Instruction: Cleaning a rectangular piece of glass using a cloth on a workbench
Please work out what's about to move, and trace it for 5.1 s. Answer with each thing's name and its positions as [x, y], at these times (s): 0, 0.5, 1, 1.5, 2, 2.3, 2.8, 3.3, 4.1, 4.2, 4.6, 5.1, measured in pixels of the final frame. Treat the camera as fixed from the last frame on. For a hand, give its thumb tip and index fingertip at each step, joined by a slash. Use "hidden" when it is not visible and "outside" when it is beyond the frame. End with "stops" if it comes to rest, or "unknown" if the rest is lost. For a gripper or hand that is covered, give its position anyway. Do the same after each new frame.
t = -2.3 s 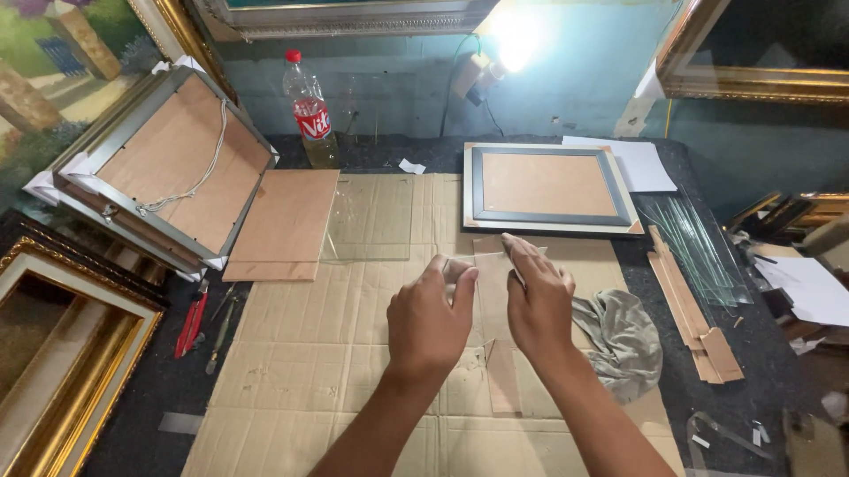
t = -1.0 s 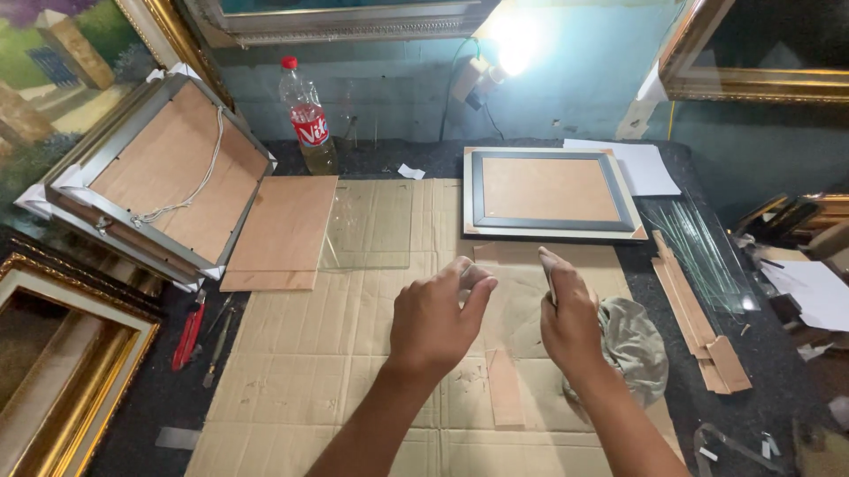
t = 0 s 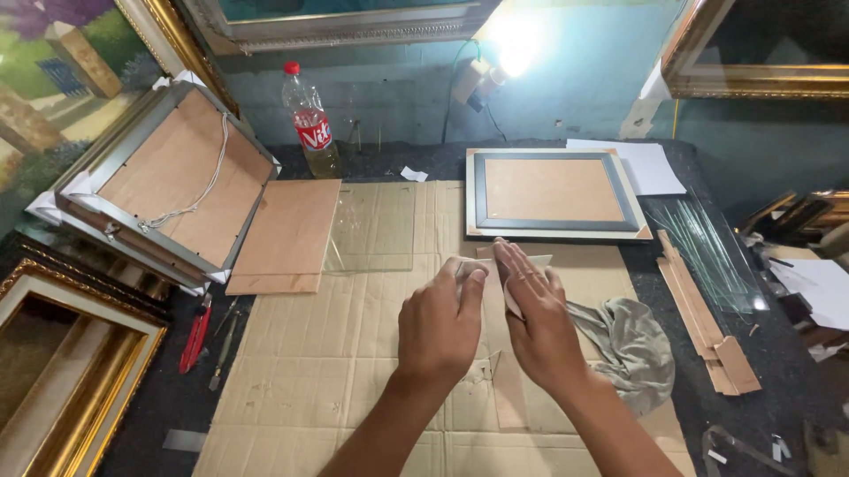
small white wiping cloth: [508, 285] [494, 303] [500, 301] [517, 278] [535, 269] [549, 270] [539, 269] [553, 276] [517, 277] [499, 298] [488, 305] [495, 294]
left hand: [477, 275]/[480, 275] [465, 281]/[466, 266] [478, 280]/[475, 280] [466, 270]/[472, 274] [476, 273]/[475, 283] [466, 266]/[473, 286] [450, 274]/[463, 289] [457, 276]/[469, 290] [481, 276]/[482, 274] [475, 285]/[468, 271] [466, 290]/[466, 280] [474, 287]/[467, 269]
right hand: [512, 311]/[494, 257] [496, 302]/[463, 263] [501, 295]/[474, 258] [521, 291]/[511, 243] [537, 299]/[526, 253] [551, 302]/[546, 253] [543, 295]/[538, 250] [554, 299]/[549, 252] [522, 291]/[499, 246] [494, 304]/[465, 256] [498, 309]/[453, 261] [499, 292]/[469, 247]

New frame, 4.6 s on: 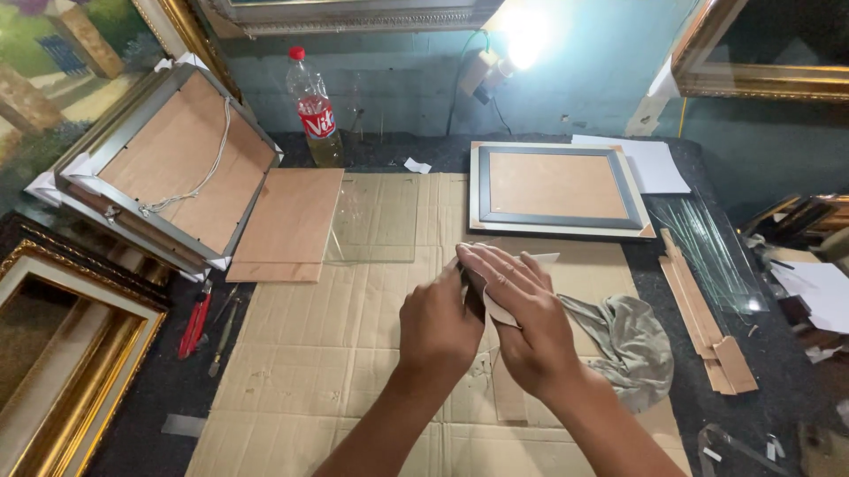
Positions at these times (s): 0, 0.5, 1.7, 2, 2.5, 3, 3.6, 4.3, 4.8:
small white wiping cloth: [495, 302] [502, 291] [546, 259] [549, 256] [514, 284] [487, 291] [487, 291] [526, 253] [551, 265]
left hand: [471, 286]/[471, 276] [480, 284]/[472, 266] [470, 264]/[474, 268] [476, 265]/[475, 271] [494, 253]/[494, 276] [471, 251]/[495, 282] [475, 265]/[479, 254] [479, 262]/[472, 266] [457, 258]/[464, 273]
right hand: [504, 306]/[460, 257] [505, 290]/[476, 243] [541, 291]/[547, 241] [546, 285]/[548, 239] [511, 305]/[496, 244] [483, 299]/[471, 235] [486, 294]/[468, 232] [529, 302]/[522, 243] [548, 294]/[553, 247]

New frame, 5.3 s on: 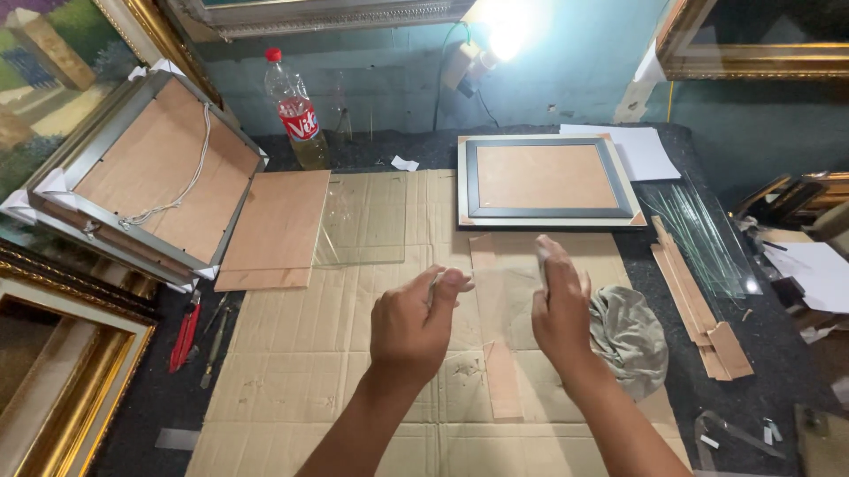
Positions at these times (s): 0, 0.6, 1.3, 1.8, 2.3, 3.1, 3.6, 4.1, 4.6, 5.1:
small white wiping cloth: [541, 260] [527, 277] [525, 278] [502, 293] [486, 318] [548, 260] [532, 261] [517, 282] [551, 254] [514, 242]
left hand: [462, 274]/[459, 279] [455, 272]/[458, 284] [471, 275]/[468, 276] [478, 288]/[470, 289] [477, 302]/[469, 298] [463, 281]/[462, 283] [466, 285]/[461, 290] [469, 282]/[466, 289] [463, 281]/[461, 292] [465, 267]/[460, 276]
right hand: [542, 297]/[536, 244] [532, 300]/[518, 249] [524, 304]/[518, 251] [504, 287]/[474, 247] [492, 306]/[455, 262] [551, 289]/[549, 240] [535, 297]/[531, 241] [516, 296]/[496, 254] [551, 291]/[550, 243] [516, 280]/[503, 236]

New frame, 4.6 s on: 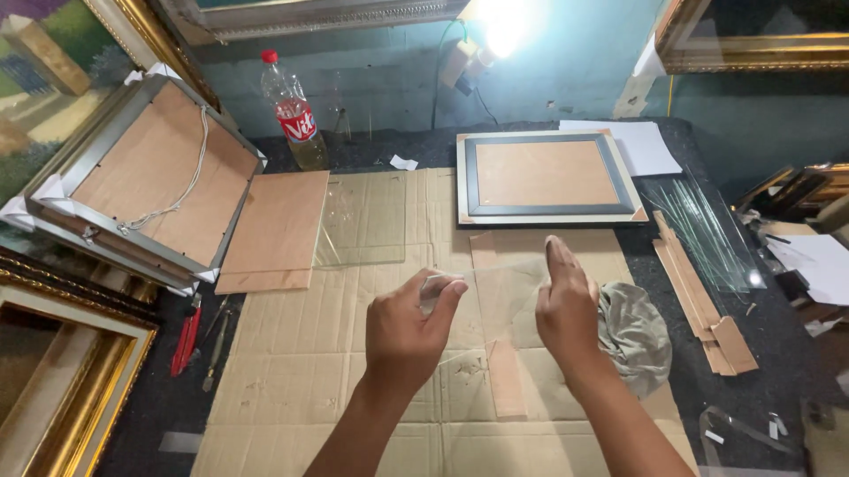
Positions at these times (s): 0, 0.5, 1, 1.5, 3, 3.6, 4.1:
clear rectangular glass pane: [488, 313] [484, 305] [473, 301] [465, 295] [474, 309] [487, 306] [478, 299]
small white wiping cloth: [550, 252] [513, 241] [472, 235] [444, 234] [541, 241] [545, 246] [506, 236]
left hand: [461, 282]/[459, 293] [463, 268]/[459, 276] [455, 274]/[458, 269] [443, 275]/[449, 272] [444, 275]/[443, 270] [462, 269]/[450, 264] [455, 267]/[450, 266]
right hand: [551, 290]/[549, 241] [515, 280]/[502, 236] [487, 282]/[462, 243] [462, 275]/[441, 242] [540, 274]/[534, 233] [550, 272]/[540, 236] [514, 267]/[498, 235]

